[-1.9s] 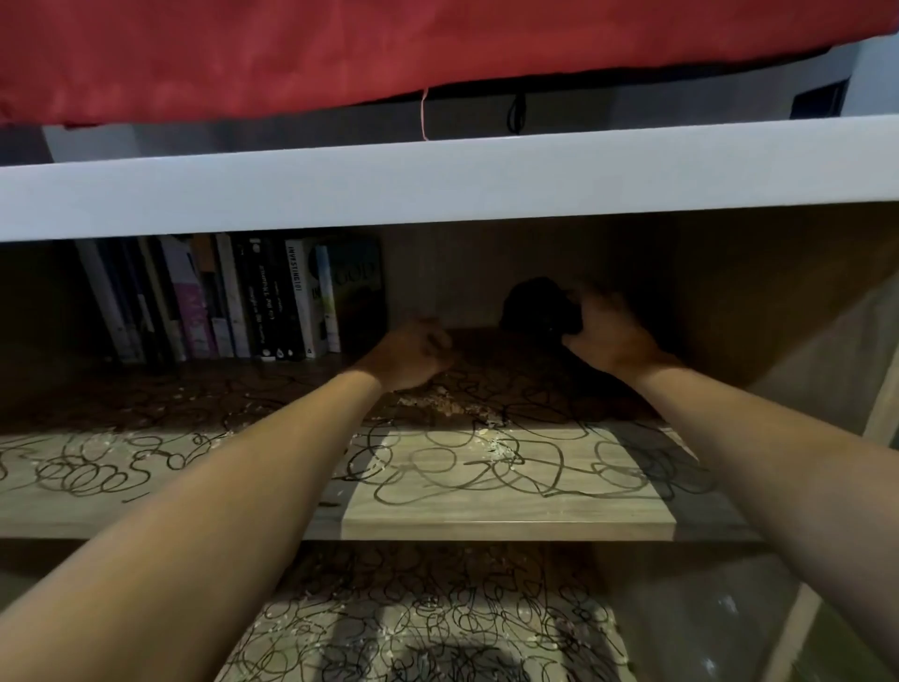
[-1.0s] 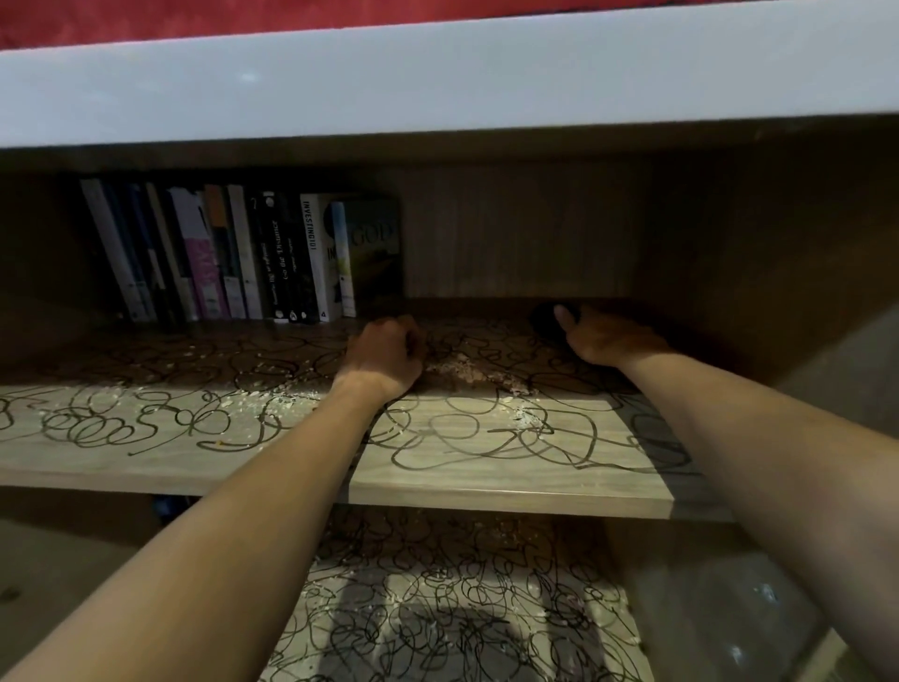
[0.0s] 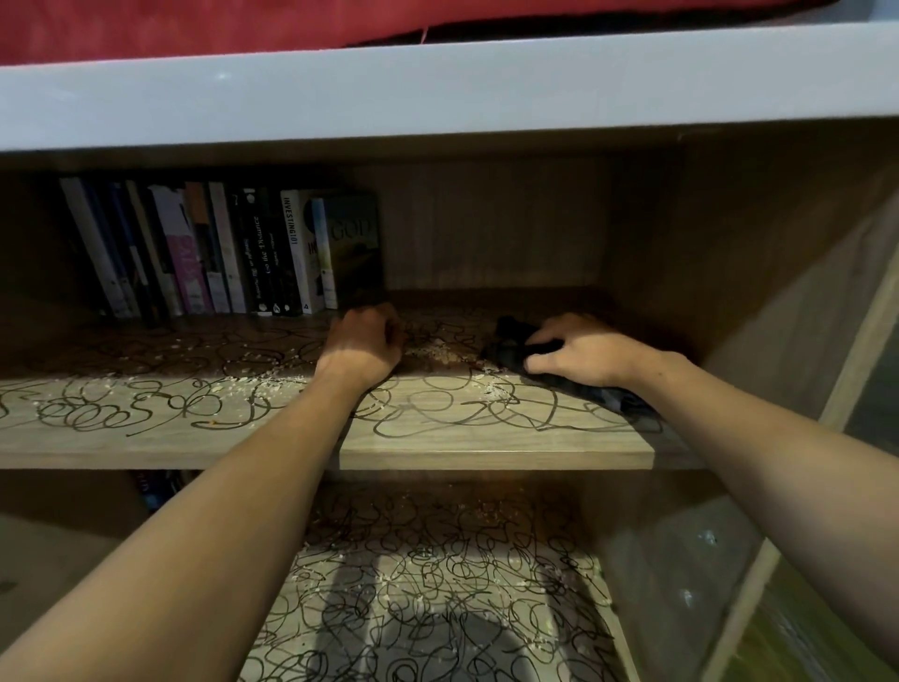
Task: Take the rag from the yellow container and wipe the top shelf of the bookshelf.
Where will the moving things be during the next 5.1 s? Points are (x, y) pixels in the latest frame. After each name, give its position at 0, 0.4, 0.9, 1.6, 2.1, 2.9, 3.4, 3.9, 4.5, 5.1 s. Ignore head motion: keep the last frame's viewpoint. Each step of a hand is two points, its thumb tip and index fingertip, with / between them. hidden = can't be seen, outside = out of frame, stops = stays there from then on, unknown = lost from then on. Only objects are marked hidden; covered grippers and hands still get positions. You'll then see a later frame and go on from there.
dark blue plaid rag: (548, 366) (572, 352) (552, 397) (521, 386) (511, 398) (583, 320) (486, 284) (403, 291) (451, 322) (465, 336)
left hand: (396, 328)/(397, 325) (397, 352)/(402, 338) (394, 356)/(391, 344) (394, 358)/(382, 343) (395, 357)/(384, 339) (360, 333)/(356, 331) (353, 323)/(353, 320) (352, 321)/(352, 319) (353, 319)/(350, 318) (366, 329)/(357, 326)
right hand: (517, 361)/(514, 365) (541, 325)/(539, 329) (526, 382)/(521, 396) (499, 376)/(504, 395) (492, 398)/(483, 405) (573, 310)/(578, 309) (477, 278)/(484, 275) (406, 294)/(401, 290) (460, 332)/(436, 321) (439, 330)/(432, 326)

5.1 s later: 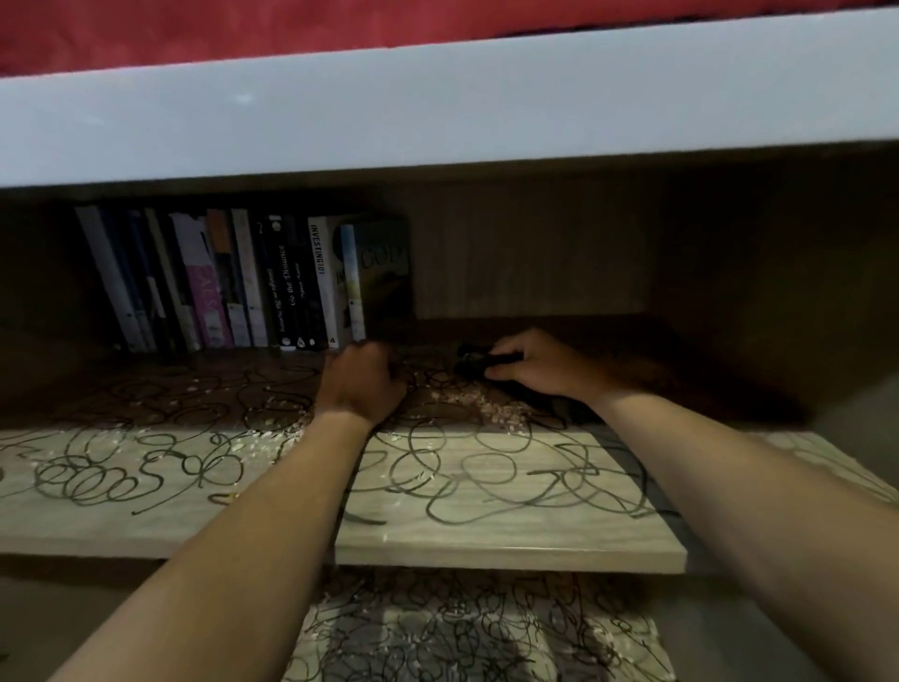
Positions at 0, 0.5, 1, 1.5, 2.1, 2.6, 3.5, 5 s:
dark blue plaid rag: (513, 380) (521, 410) (542, 456) (568, 467) (565, 503) (562, 527) (625, 374) (748, 405)
left hand: (400, 371)/(390, 367) (396, 363)/(390, 365) (409, 381)/(406, 377) (403, 406)/(401, 386) (401, 408)/(401, 392) (400, 405)/(402, 394) (419, 357)/(432, 340) (803, 430)/(813, 422)
right hand: (484, 373)/(475, 368) (488, 406)/(474, 400) (506, 453)/(493, 452) (519, 457)/(505, 449) (515, 497)/(499, 495) (507, 527)/(491, 516) (576, 329)/(568, 301) (812, 248)/(806, 193)

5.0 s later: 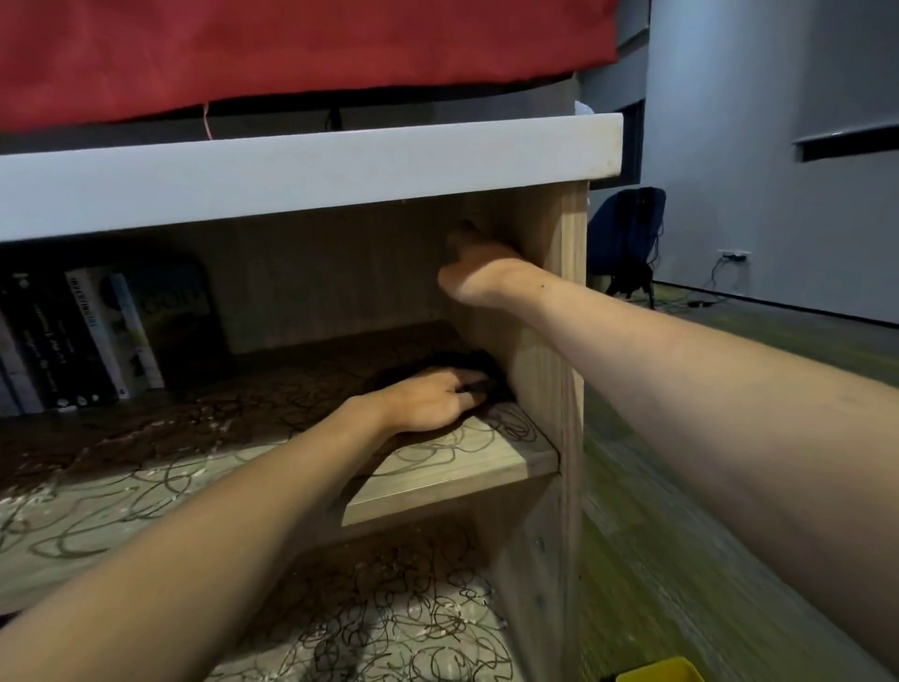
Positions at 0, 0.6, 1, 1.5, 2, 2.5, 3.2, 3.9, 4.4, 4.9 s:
dark blue plaid rag: (457, 380) (500, 432) (406, 405) (321, 370) (267, 319) (287, 357) (239, 353) (181, 426) (209, 414) (222, 451)
left hand: (486, 391)/(503, 384) (504, 465)/(514, 421) (391, 428)/(407, 360) (270, 302)/(292, 320) (205, 290)/(239, 298) (98, 429)/(105, 418) (108, 424)/(113, 409) (102, 425)/(103, 419) (137, 424)/(147, 423) (137, 424)/(143, 423)
right hand: (441, 261)/(448, 221) (449, 308)/(440, 283) (368, 341)/(384, 370) (304, 308)/(308, 302) (262, 332)/(256, 277) (260, 334)/(287, 320) (231, 361)/(241, 343) (186, 433)/(172, 418) (220, 416)/(187, 395) (201, 448)/(189, 448)

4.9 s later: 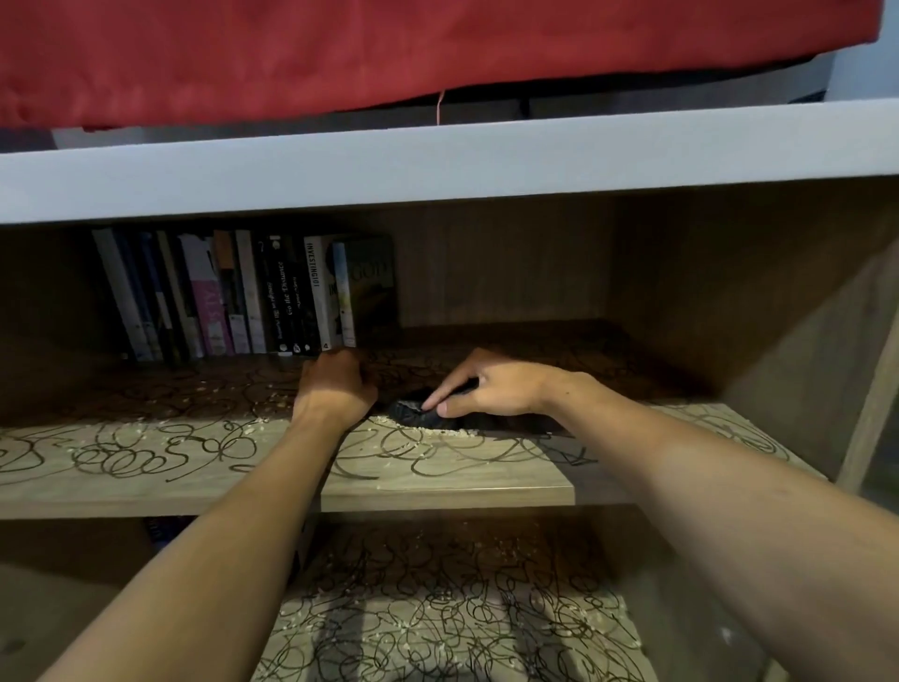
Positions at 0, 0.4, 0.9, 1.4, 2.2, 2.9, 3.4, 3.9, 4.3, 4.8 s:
dark blue plaid rag: (449, 412) (447, 417) (447, 413) (440, 418) (488, 415) (467, 450) (467, 449) (466, 384) (454, 367) (451, 361)
left hand: (367, 376)/(366, 375) (360, 390)/(351, 409) (368, 398)/(362, 389) (380, 389)/(370, 385) (380, 383)/(378, 380) (378, 380)/(378, 380) (377, 384)/(380, 375) (383, 377)/(383, 374) (333, 352)/(341, 353) (304, 375)/(320, 370)
right hand: (436, 406)/(420, 404) (444, 406)/(431, 400) (448, 400)/(440, 398) (433, 423)/(432, 413) (470, 409)/(465, 390) (458, 445)/(450, 426) (461, 448)/(451, 430) (459, 378)/(462, 373) (449, 360)/(461, 357) (449, 368)/(449, 345)

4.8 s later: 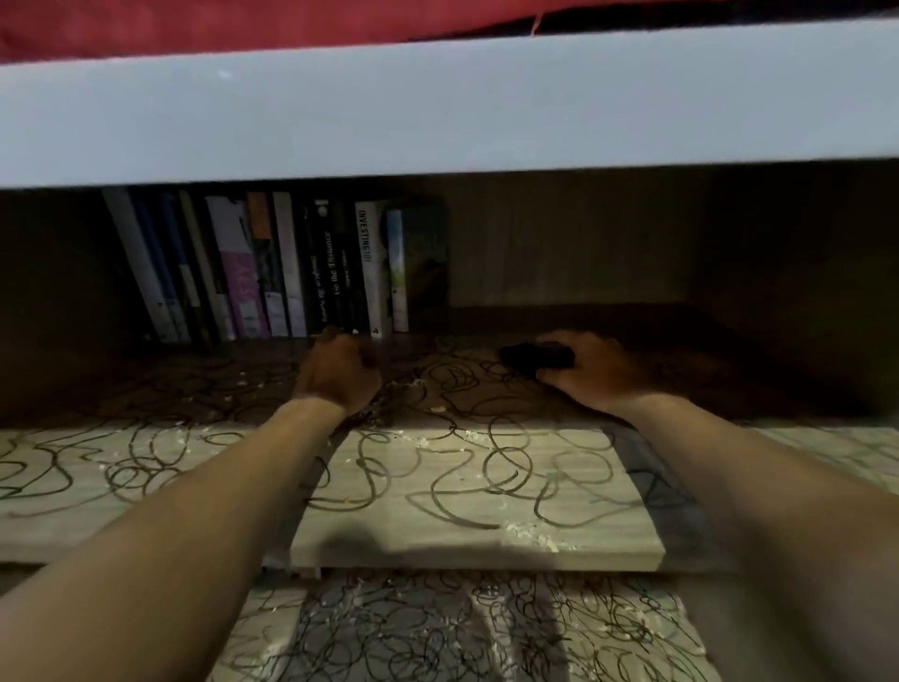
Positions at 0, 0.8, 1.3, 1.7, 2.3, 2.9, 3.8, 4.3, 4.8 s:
dark blue plaid rag: (537, 359) (420, 366) (435, 404) (477, 437) (485, 470) (534, 524) (585, 485) (605, 493) (579, 481)
left hand: (363, 371)/(378, 364) (342, 390)/(346, 373) (346, 377)/(339, 383) (381, 401)/(365, 399) (380, 400)/(362, 410) (386, 403)/(363, 410) (414, 382)/(391, 391) (447, 390)/(420, 400) (446, 382)/(429, 384)
right hand: (538, 368)/(532, 339) (431, 373)/(419, 359) (440, 399)/(423, 395) (478, 428)/(463, 423) (483, 466)/(466, 450) (545, 531)/(517, 503) (599, 498)/(573, 479) (619, 505)/(589, 488) (596, 481)/(566, 469)

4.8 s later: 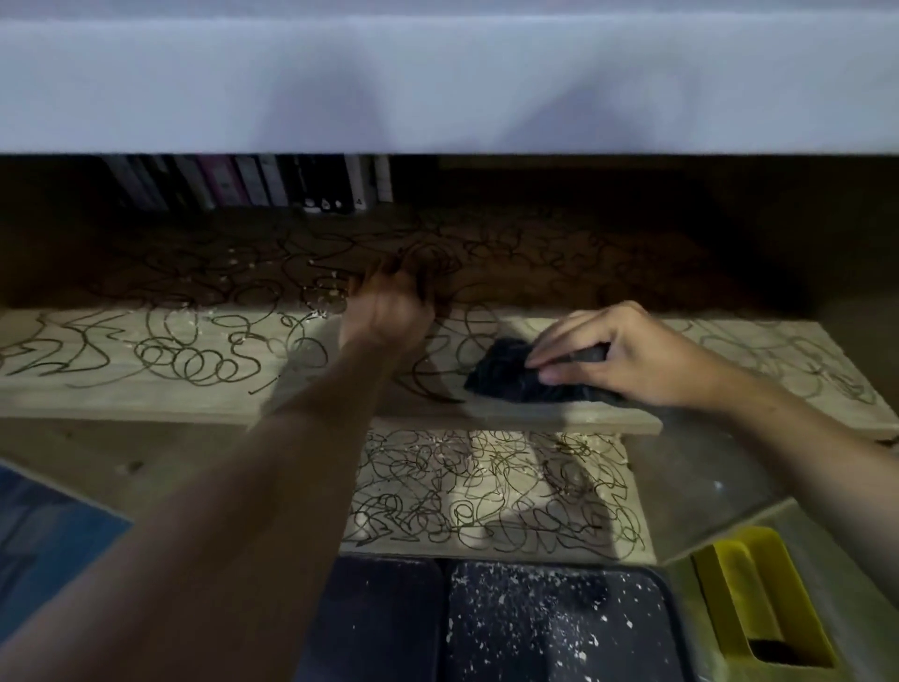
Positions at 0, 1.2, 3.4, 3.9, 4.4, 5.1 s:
dark blue plaid rag: (527, 374) (556, 310) hidden (432, 243) (443, 240) (482, 270)
left hand: (426, 270)/(412, 268) (463, 272)/(457, 262) unknown
right hand: (539, 377)/(520, 362) (549, 321)/(543, 305) (555, 232)/(554, 215) (555, 226)/(577, 220) (552, 207)/(572, 207) (554, 213)/(574, 210)

